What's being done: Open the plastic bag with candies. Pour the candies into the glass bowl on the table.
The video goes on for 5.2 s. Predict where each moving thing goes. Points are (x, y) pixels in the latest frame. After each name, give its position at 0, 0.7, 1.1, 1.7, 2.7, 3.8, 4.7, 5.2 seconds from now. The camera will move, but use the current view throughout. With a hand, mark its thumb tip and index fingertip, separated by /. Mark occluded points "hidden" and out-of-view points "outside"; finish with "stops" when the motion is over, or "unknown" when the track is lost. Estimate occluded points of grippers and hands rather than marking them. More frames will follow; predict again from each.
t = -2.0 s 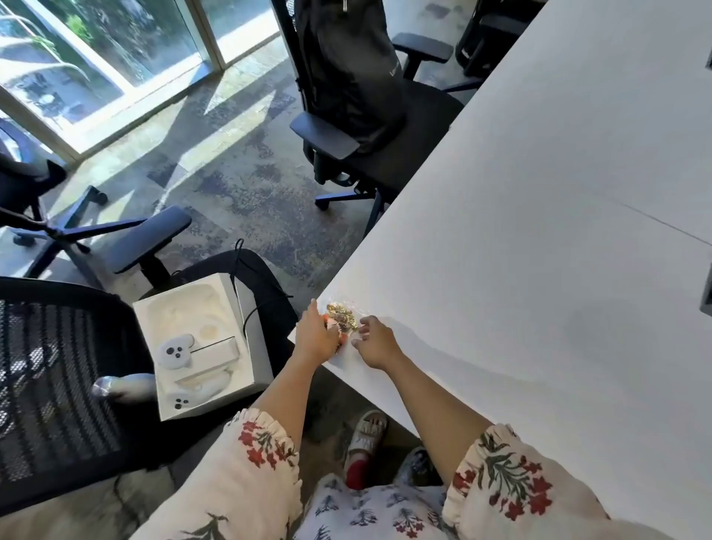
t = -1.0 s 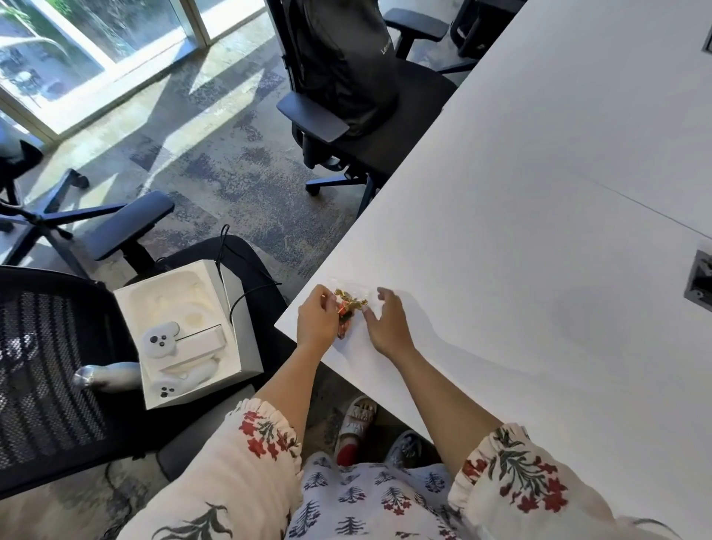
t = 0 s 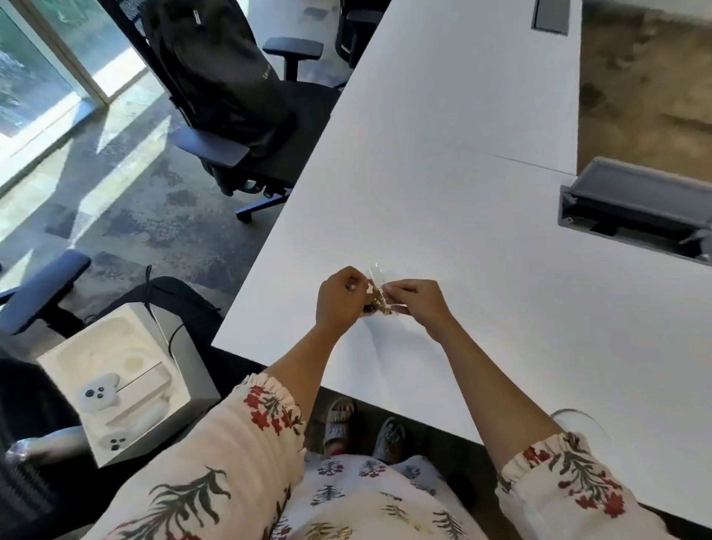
clear plastic bag: (377, 291) (405, 304) (410, 296) (411, 285) (417, 292) (443, 315) (540, 359) (603, 427)
orange and gold wrapped candies: (377, 302) (407, 315) (413, 313) hidden (417, 314) (433, 322) (541, 365) (613, 447)
left hand: (361, 284)/(363, 288) (407, 293)/(407, 297) (406, 294)/(408, 296) (413, 300)/(418, 300) (413, 302)/(425, 301) (442, 297)/(432, 293) (528, 348)/(520, 352) (569, 417)/(562, 406)
right hand: (387, 289)/(383, 291) (407, 295)/(407, 294) (413, 293)/(412, 292) (424, 291)/(420, 297) (430, 290)/(430, 290) (477, 299)/(456, 311) (548, 365)/(521, 358) (641, 439)/(616, 430)

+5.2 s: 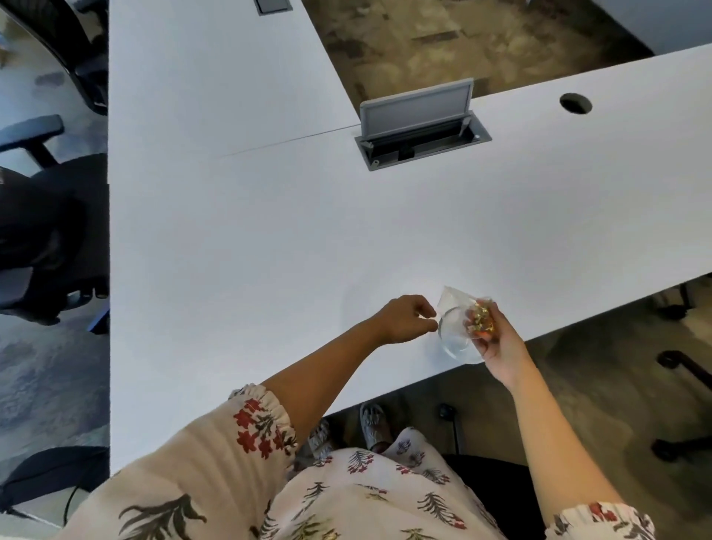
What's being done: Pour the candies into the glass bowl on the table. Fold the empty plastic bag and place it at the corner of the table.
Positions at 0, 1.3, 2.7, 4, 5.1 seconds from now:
clear plastic bag: (467, 311) (492, 317) (352, 270) (178, 376) (160, 404)
orange and gold wrapped candies: (479, 321) (463, 337) stops
left hand: (435, 325)/(431, 318) (433, 373)/(446, 336) (336, 276)/(340, 280) (132, 392)/(144, 388) (144, 399)/(130, 395)
right hand: (489, 303)/(477, 306) (511, 307)/(500, 311) (362, 290)/(364, 289) (205, 383)/(198, 378) (237, 346)/(236, 350)

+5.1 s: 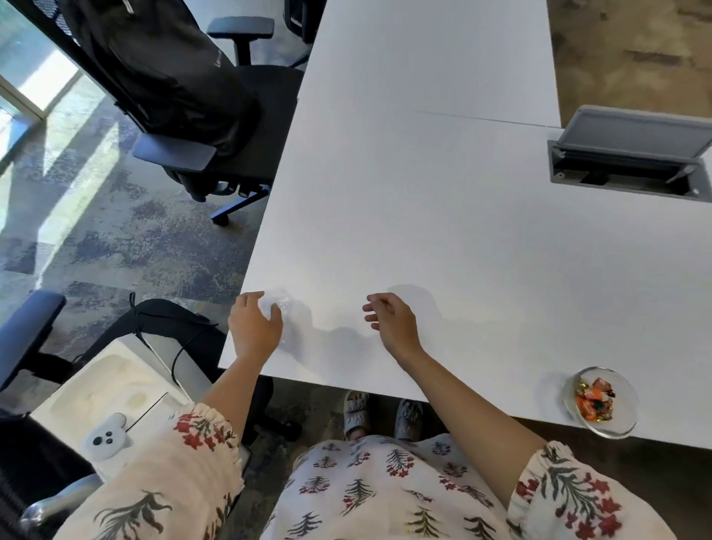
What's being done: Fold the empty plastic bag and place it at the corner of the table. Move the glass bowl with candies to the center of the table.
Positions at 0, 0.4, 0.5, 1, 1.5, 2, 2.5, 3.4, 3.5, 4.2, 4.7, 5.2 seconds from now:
orange and gold wrapped candies: (595, 400) (595, 400) (595, 400) (595, 400) (595, 400) (600, 404) (572, 347) (433, 246) (424, 236) (415, 233) stops
small glass bowl: (603, 402) (603, 402) (603, 402) (603, 402) (603, 402) (606, 405) (577, 348) (436, 242) (427, 231) (416, 229) stops
left hand: (277, 305)/(265, 295) (383, 285)/(374, 271) (417, 284)/(410, 272) (554, 314)/(546, 308) (603, 341)/(611, 362) (588, 351)/(604, 377) (550, 302)/(574, 320) (391, 210)/(421, 218) (383, 202)/(413, 210) (380, 207)/(405, 212) (382, 202)/(406, 208) (384, 200)/(405, 207)
right hand: (379, 300)/(372, 303) (461, 295)/(449, 293) (490, 300)/(472, 299) (644, 374)/(619, 356) (675, 431)/(646, 407) (639, 419)/(623, 398) (607, 354)/(592, 335) (465, 237)/(447, 224) (458, 227)/(439, 215) (442, 224)/(424, 215) (443, 217)/(425, 210) (446, 217)/(428, 210)

